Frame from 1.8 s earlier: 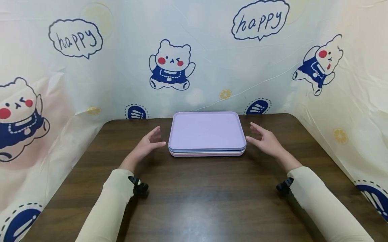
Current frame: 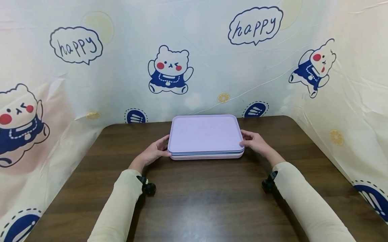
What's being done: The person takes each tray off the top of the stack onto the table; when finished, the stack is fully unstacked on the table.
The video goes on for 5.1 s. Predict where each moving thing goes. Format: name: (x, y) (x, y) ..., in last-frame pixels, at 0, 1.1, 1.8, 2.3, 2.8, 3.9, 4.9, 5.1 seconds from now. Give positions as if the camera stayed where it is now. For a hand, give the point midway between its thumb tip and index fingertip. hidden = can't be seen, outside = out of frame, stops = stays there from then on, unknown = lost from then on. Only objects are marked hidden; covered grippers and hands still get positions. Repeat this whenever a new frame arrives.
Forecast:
lilac tray: (206, 134) (206, 133) (207, 131) (209, 132) (210, 132) (216, 150) (217, 178) (215, 181)
right hand: (235, 136) (234, 131) (236, 127) (235, 126) (238, 126) (250, 145) (253, 169) (253, 173)

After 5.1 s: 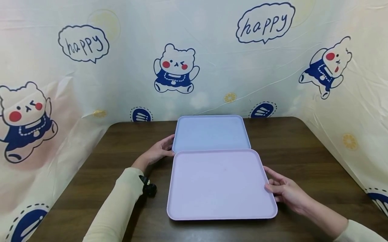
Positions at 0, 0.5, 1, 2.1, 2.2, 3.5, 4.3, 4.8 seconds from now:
lilac tray: (219, 183) (219, 189) (218, 191) (214, 185) stops
right hand: (259, 176) (257, 184) (255, 186) (251, 180) (251, 179) (251, 184) (253, 175) (255, 151)

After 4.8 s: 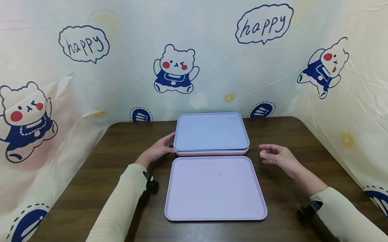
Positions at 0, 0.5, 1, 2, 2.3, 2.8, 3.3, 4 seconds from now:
right hand: (255, 150) (249, 131) (244, 126) (237, 130) (238, 130) (239, 127) (239, 127) (243, 128)

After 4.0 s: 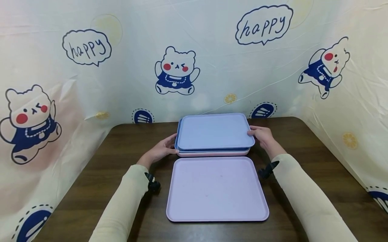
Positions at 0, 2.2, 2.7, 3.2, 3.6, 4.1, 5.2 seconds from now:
pale periwinkle tray: (216, 131) hidden hidden hidden (286, 146) (286, 146) (285, 143)

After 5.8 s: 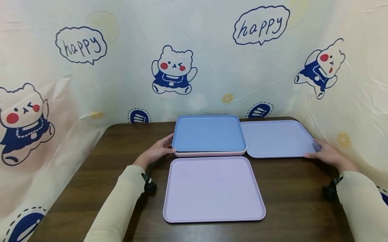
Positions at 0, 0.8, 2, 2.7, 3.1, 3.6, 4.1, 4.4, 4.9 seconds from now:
right hand: (304, 147) (302, 144) (284, 135) (246, 134) (226, 139) (212, 149) (210, 151) (211, 150) (214, 149)

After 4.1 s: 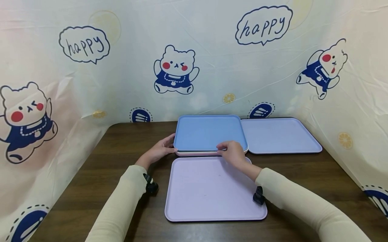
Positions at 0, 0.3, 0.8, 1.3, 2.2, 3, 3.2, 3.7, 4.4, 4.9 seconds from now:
sky blue tray: (211, 133) (211, 133) (213, 133) (213, 134) (213, 134) (218, 135) (219, 135) (219, 135) (221, 133) (230, 132)
right hand: (212, 150) (212, 150) (215, 149) (220, 150) (224, 151) (233, 149) (235, 148) (237, 146) (242, 142) (253, 138)

